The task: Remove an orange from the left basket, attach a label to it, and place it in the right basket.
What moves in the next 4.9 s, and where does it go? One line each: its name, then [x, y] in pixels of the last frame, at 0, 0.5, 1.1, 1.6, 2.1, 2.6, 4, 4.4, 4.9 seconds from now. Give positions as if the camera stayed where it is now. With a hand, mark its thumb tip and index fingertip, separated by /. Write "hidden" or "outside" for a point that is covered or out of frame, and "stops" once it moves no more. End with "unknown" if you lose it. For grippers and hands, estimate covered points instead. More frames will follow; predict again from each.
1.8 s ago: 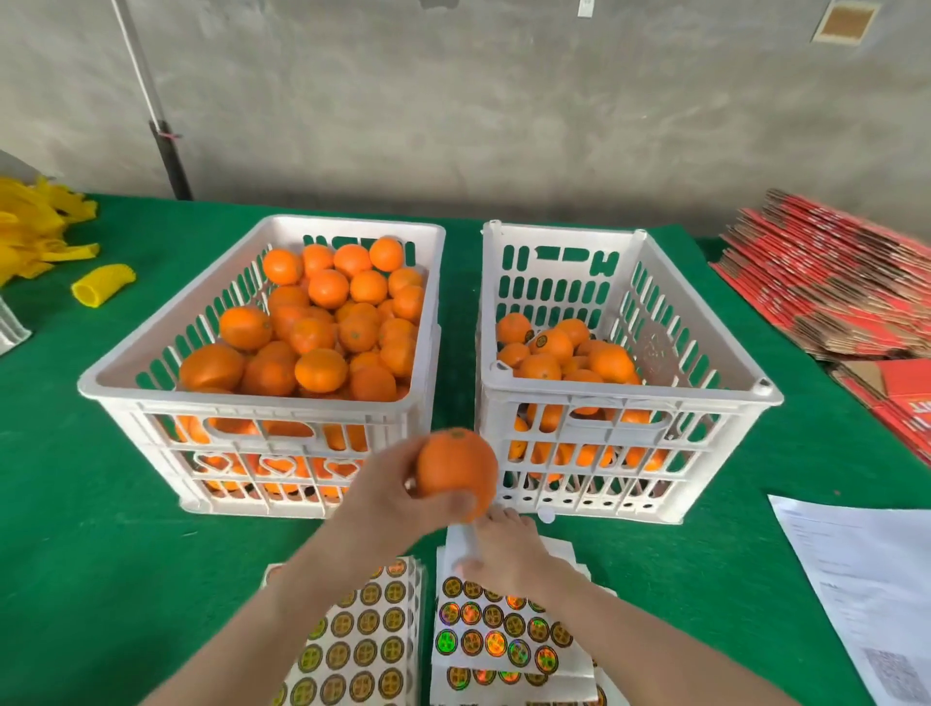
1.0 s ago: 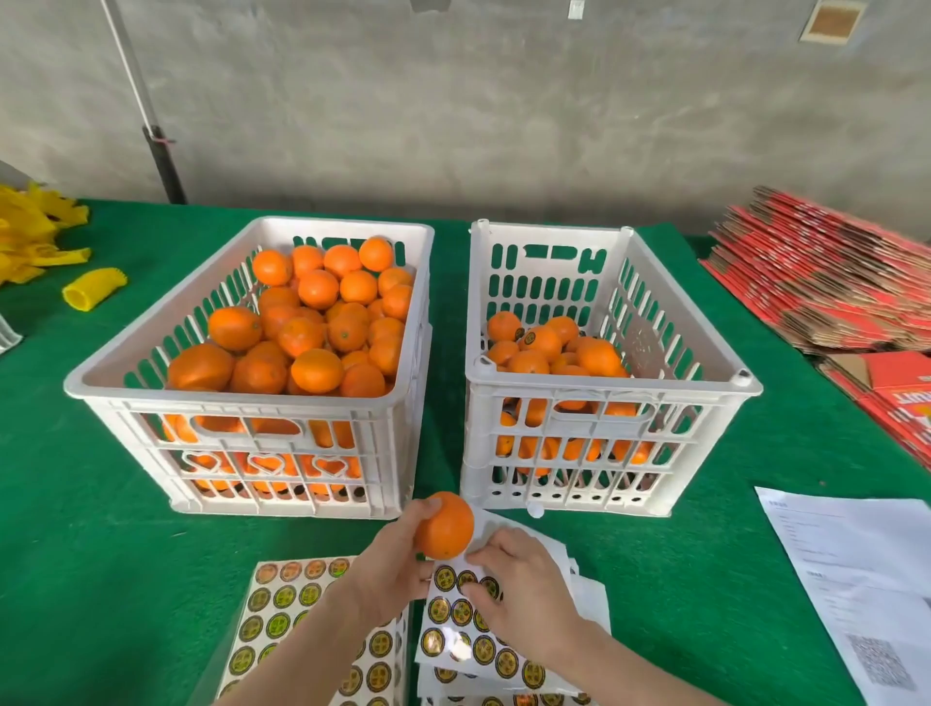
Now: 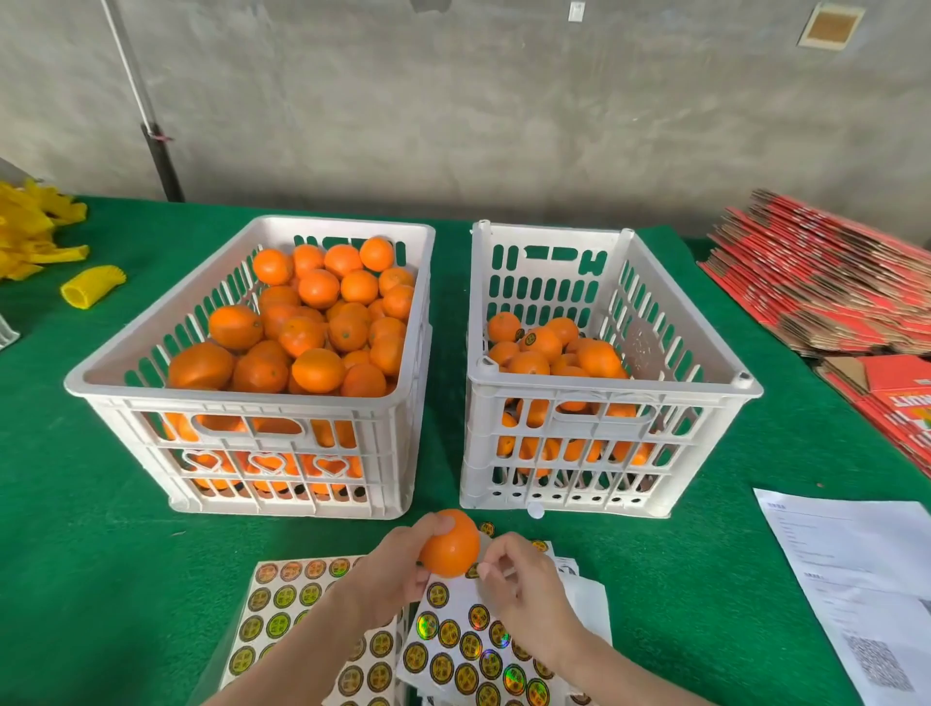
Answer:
orange: [449, 543] [443, 424] [449, 354] [449, 349] [445, 354] [433, 338] [568, 376] stops
orange: [201, 368] [201, 368] [201, 368] [201, 368] [201, 368] [201, 368] [201, 368] [188, 362] [309, 343]
white sticker sheet: [480, 638] [491, 590] [491, 590] [491, 590] [491, 590] [491, 590] [491, 590] [491, 590] [495, 610]
round holographic sticker: [484, 562] [505, 446] [480, 363] [471, 358] [466, 370] [451, 350] [551, 372] [551, 372] hidden
left hand: [459, 523]/[457, 533] [452, 442]/[455, 402] [458, 359]/[463, 308] [454, 340]/[467, 316] [463, 343]/[458, 323] [435, 310]/[447, 322] [271, 379]/[276, 357] [252, 373]/[262, 345] [364, 392]/[321, 317]
right hand: [482, 563]/[482, 575] [507, 446]/[496, 452] [480, 360]/[479, 366] [475, 353]/[470, 362] [462, 358]/[476, 367] [399, 381]/[422, 297] [372, 364]/[375, 361] [400, 400]/[387, 397] [465, 550]/[495, 559]

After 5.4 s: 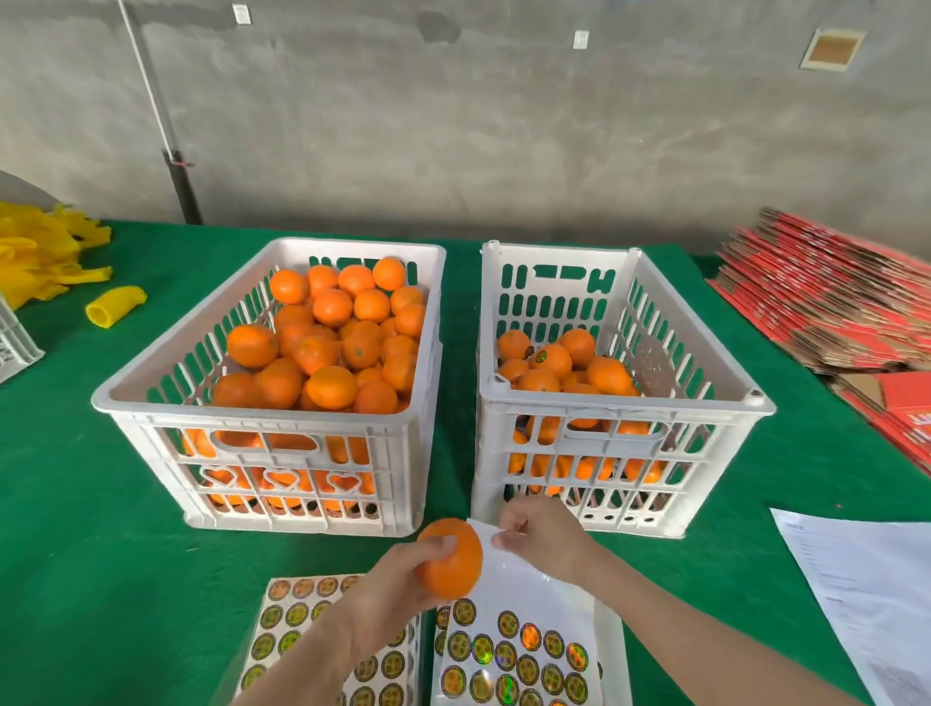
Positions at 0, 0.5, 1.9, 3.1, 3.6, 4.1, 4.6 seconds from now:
orange: [448, 558] [440, 536] [456, 424] [468, 399] [472, 391] [462, 394] [527, 296]
left hand: [464, 550]/[460, 536] [453, 517]/[460, 522] [466, 421]/[473, 397] [481, 407]/[486, 354] [490, 398]/[481, 347] [482, 400]/[468, 366] [397, 366]/[409, 351]
right hand: [490, 532]/[504, 537] [462, 578]/[458, 578] [508, 398]/[493, 407] [496, 402]/[492, 409] [500, 396]/[498, 403] [469, 411]/[482, 354] [507, 319]/[529, 269]

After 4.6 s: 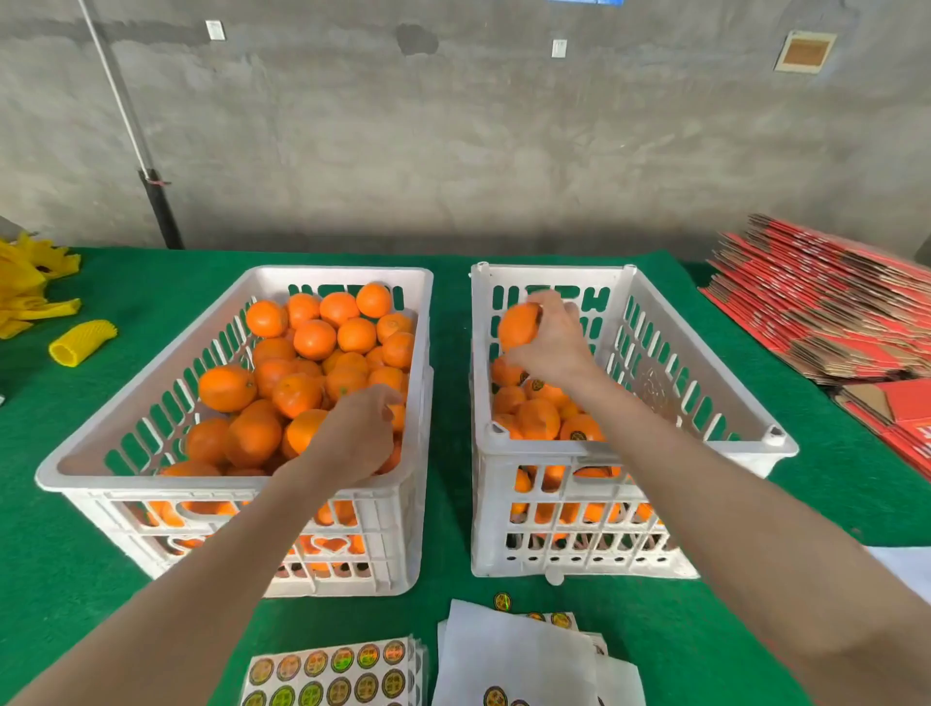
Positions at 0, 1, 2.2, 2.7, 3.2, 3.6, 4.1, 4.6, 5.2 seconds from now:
orange: [522, 329] [582, 367] stops
orange: [308, 432] [315, 434] [441, 627] [450, 616] [447, 610] [450, 629] [471, 553] [477, 507] [474, 469]
white sticker sheet: [516, 664] [516, 664] [498, 673] [500, 670] [488, 677] [496, 688] [528, 649] stops
round holographic sticker: hidden hidden hidden hidden hidden [495, 640] [527, 512] [518, 493] [506, 466]
left hand: [385, 411]/[397, 392] [312, 433]/[327, 411] [467, 628]/[462, 605] [472, 614]/[477, 590] [463, 600]/[476, 585] [476, 632]/[483, 612] [506, 607]/[491, 496] [497, 536]/[490, 435] [470, 456]/[481, 402]
right hand: [502, 354]/[523, 298] [384, 415]/[397, 435] [478, 589]/[499, 600] [493, 634]/[483, 630] [488, 675]/[459, 673] [496, 635]/[491, 641] [533, 512]/[527, 512] [468, 538]/[537, 396] [507, 452]/[492, 451]

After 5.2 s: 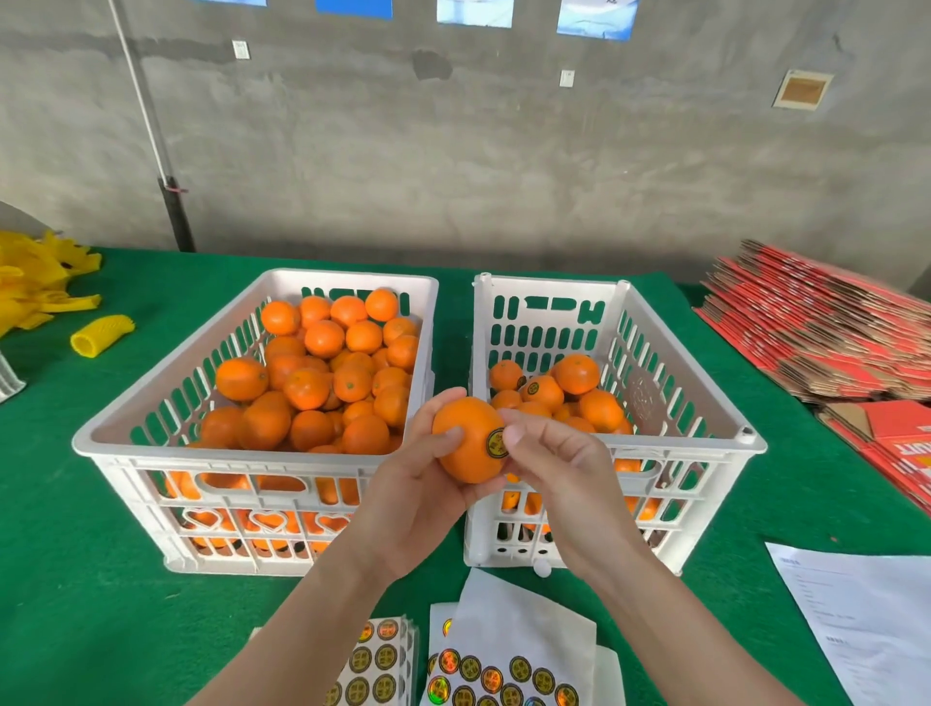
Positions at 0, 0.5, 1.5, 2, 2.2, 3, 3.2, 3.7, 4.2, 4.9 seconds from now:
orange: [470, 440] [467, 439] [460, 440] [509, 329] [538, 358] [526, 371] stops
orange: [265, 421] [265, 421] [265, 421] [265, 421] [265, 421] [265, 421] [269, 419] [324, 326] [464, 534] [458, 568]
white sticker sheet: [515, 649] [515, 649] [515, 649] [515, 649] [515, 649] [515, 649] [515, 649] [515, 649] [504, 675] [485, 626]
round holographic sticker: [499, 443] [491, 446] [484, 447] [521, 315] hidden hidden hidden hidden hidden hidden
left hand: [467, 432]/[478, 388] [477, 433]/[478, 391] [482, 430]/[479, 395] [395, 421]/[399, 401] [395, 415]/[394, 425] [297, 419]/[297, 398] [276, 435]/[282, 406] [346, 329]/[340, 307] [499, 559]/[468, 527] [471, 582]/[484, 568]
right hand: [500, 431]/[487, 429] [494, 433]/[488, 443] [449, 459]/[478, 400] [495, 347]/[516, 303] [529, 366]/[547, 347] [394, 382]/[380, 380] [401, 387]/[405, 406] [388, 403]/[385, 413] [506, 590]/[511, 578] [487, 614]/[474, 588]

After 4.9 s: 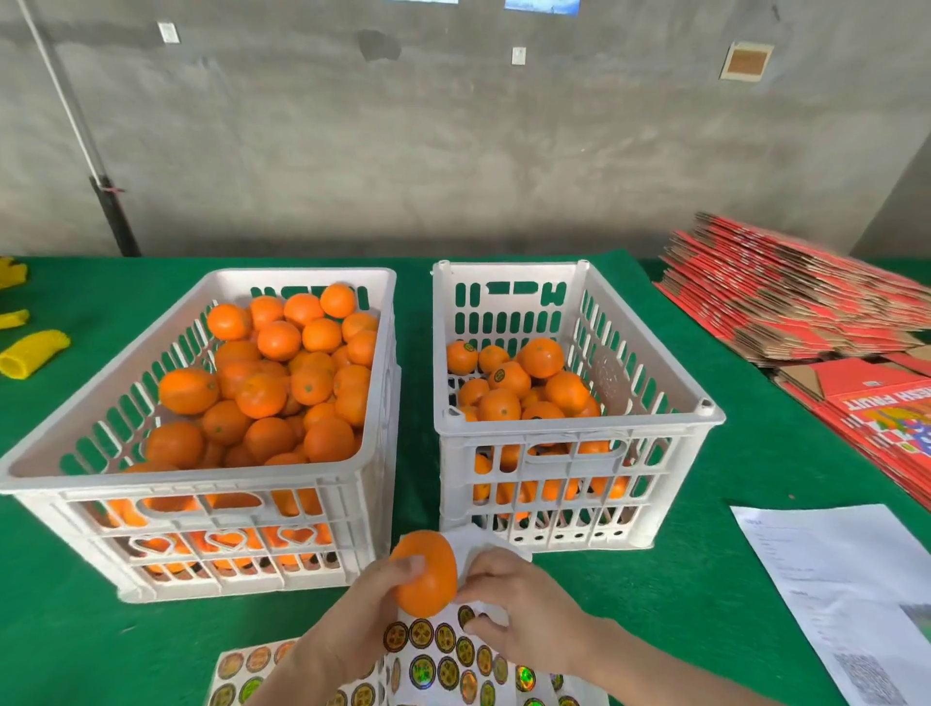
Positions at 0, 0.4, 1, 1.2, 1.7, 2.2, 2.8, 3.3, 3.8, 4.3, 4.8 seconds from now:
orange: [423, 572] [413, 576] [419, 601] [431, 537] [419, 417] [430, 400] [430, 391] [430, 393] [532, 360] [560, 371] [578, 396]
round holographic sticker: hidden [461, 628] [477, 553] [470, 507] [481, 385] [451, 341] [450, 395] [452, 398] [512, 390] [550, 386] [576, 383]
left hand: [440, 583]/[457, 563] [430, 598]/[443, 568] [442, 613]/[429, 546] [460, 586]/[452, 496] [428, 423]/[443, 364] [444, 383]/[452, 363] [437, 386]/[437, 337] [440, 392]/[433, 346] [357, 368]/[372, 356] [290, 361]/[302, 346] unknown
right hand: [464, 610]/[449, 584] [457, 614]/[461, 616] [486, 548]/[491, 560] [476, 503]/[482, 515] [485, 384]/[481, 401] [447, 399]/[461, 357] [456, 390]/[461, 400] [446, 394]/[467, 337] [512, 368]/[514, 333] [526, 355]/[527, 338] [360, 373]/[353, 352]

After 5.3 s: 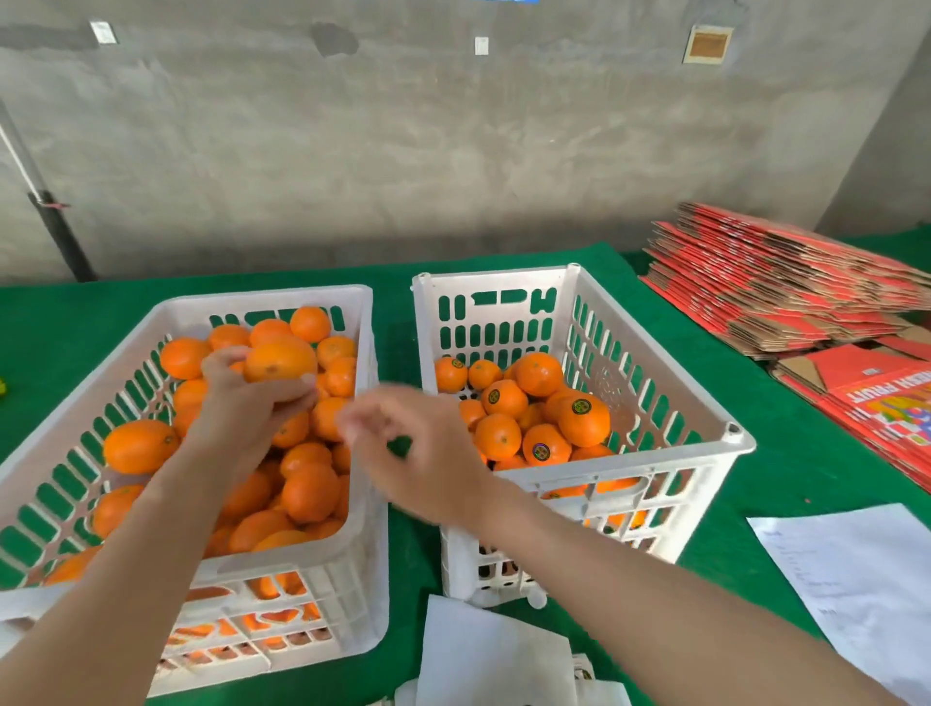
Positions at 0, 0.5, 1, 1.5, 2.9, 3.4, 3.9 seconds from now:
orange: [281, 365] [443, 529] [426, 621] [457, 658] [406, 646] [420, 661] [434, 676]
white sticker sheet: [495, 659] [489, 689] outside [496, 675] [469, 668] [472, 672] [474, 676]
round holographic sticker: hidden outside outside outside [499, 674] [497, 662] [496, 650]
left hand: [313, 371]/[266, 345] [500, 583]/[452, 489] [459, 632]/[424, 598] [478, 671]/[472, 631] [414, 672]/[435, 595] unknown
right hand: [352, 422]/[340, 427] [471, 627]/[484, 580] [492, 636]/[472, 617] [473, 584]/[465, 575] [497, 672]/[496, 680] unknown

